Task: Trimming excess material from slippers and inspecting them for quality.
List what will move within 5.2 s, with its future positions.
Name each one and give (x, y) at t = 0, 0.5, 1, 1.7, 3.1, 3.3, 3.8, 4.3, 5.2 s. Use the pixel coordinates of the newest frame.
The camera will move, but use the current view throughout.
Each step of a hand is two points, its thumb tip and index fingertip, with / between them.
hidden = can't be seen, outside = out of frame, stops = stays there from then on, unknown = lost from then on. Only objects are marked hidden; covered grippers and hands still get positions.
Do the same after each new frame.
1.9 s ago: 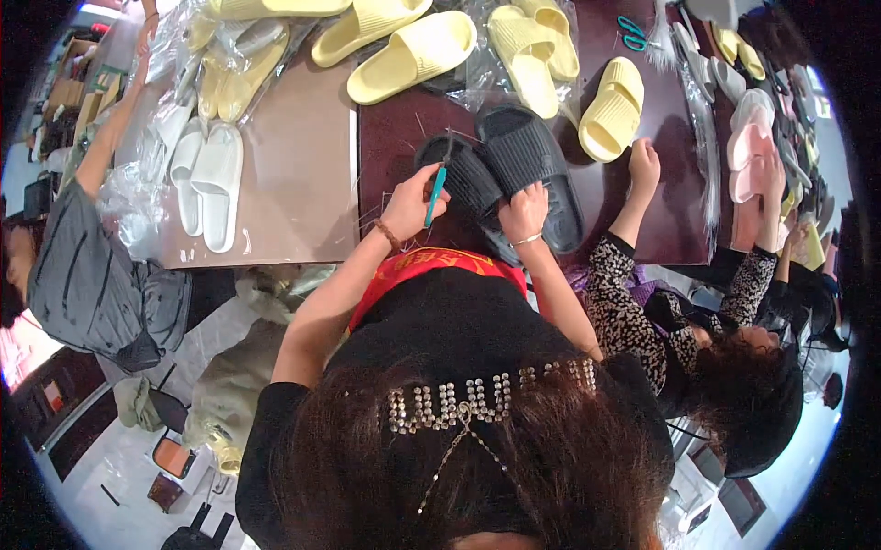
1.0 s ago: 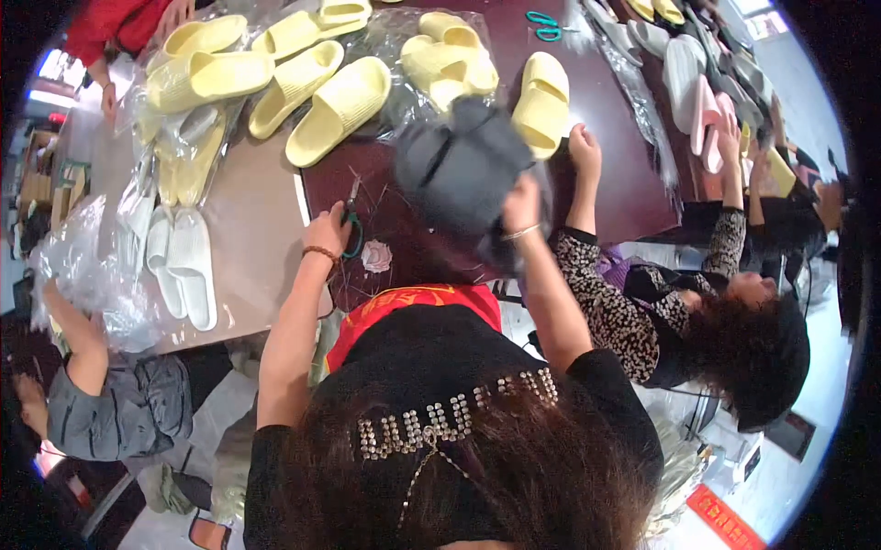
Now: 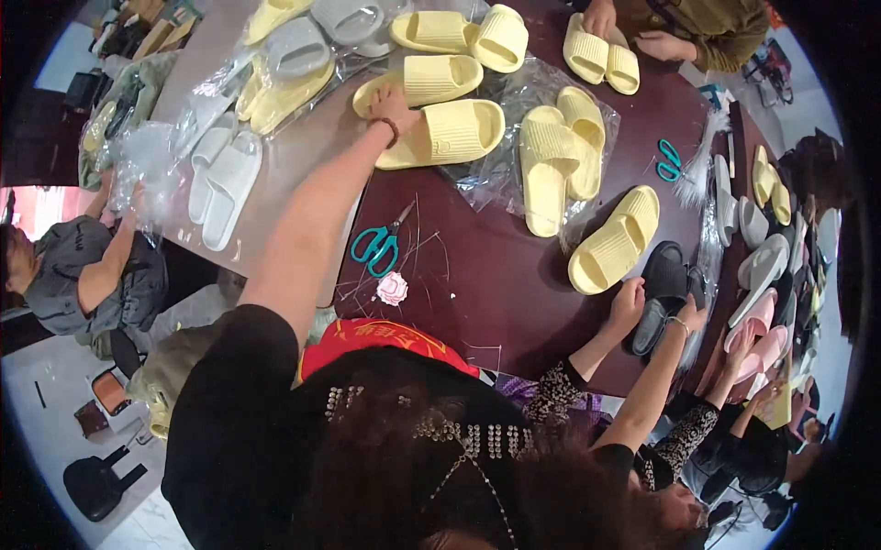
teal-handled scissors: (383, 242) (383, 242) (383, 242) (393, 238) (347, 268) (356, 249) (343, 253) (343, 253) (357, 246)
pair of black slippers: (666, 293) (744, 346) stops
yellow slipper: (440, 133) (481, 199) (501, 276) (505, 272) (673, 338) (664, 352) stops
yellow slipper: (420, 84) (416, 164) (447, 261) (456, 257) (651, 320) stops
white ribbed slipper: (207, 165) (207, 165) (207, 165) (207, 165) (207, 165) (207, 165) (202, 172) (204, 179) (443, 267)
white ribbed slipper: (231, 188) (231, 188) (231, 188) (231, 188) (231, 188) (231, 188) (237, 183) (241, 191) (507, 286)
left hand: (415, 110)/(402, 89) (442, 188)/(431, 175) (458, 284)/(463, 268) (389, 250)/(389, 225) (359, 269)/(355, 246) (358, 255)/(351, 229) (227, 190)/(214, 182) (224, 194)/(219, 185) (369, 254)/(366, 230)
right hand: (646, 289)/(648, 281) (454, 241)/(464, 216) (492, 265)/(488, 264) (474, 259)/(497, 263) (680, 309)/(692, 304) (651, 228)/(668, 222) (453, 259)/(451, 246) (440, 282)/(442, 268) (465, 283)/(497, 275)

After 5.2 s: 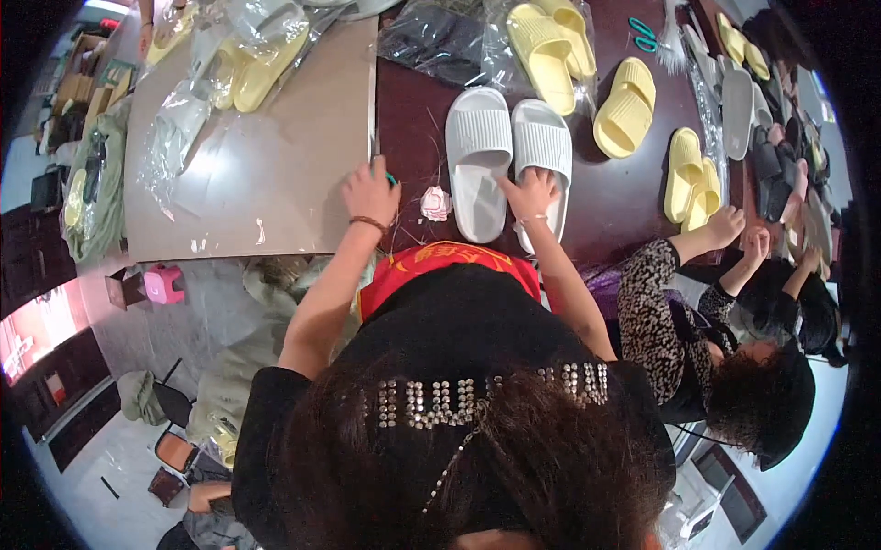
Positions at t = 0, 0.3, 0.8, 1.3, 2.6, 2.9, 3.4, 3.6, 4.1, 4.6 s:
teal-handled scissors: (384, 173) (375, 176) (377, 179) (442, 206) (359, 130) (376, 125) (379, 150) stops
white ribbed slipper: (478, 164) (478, 164) (478, 164) (478, 164) (478, 164) (478, 164) (479, 164) (477, 162) (440, 127) (498, 155)
white ribbed slipper: (541, 170) (537, 169) (540, 173) (540, 173) (540, 173) (540, 173) (542, 175) (549, 188) (536, 164) (548, 167)
left hand: (396, 181)/(386, 157) (377, 188)/(360, 171) (374, 190)/(360, 177) (450, 214)/(459, 189) (364, 138)/(357, 115) (375, 132)/(372, 111) (489, 124)/(475, 107) (499, 134)/(489, 118) (392, 99)/(389, 96) (474, 125)/(476, 124)
right hand: (498, 182)/(525, 168) (504, 183)/(526, 173) (503, 181)/(507, 175) (532, 151)/(535, 146) (370, 262)/(364, 256) (395, 224)/(385, 212) (555, 140)/(553, 126) (558, 145)/(562, 134) (576, 167)/(571, 174) (599, 172)/(608, 166)

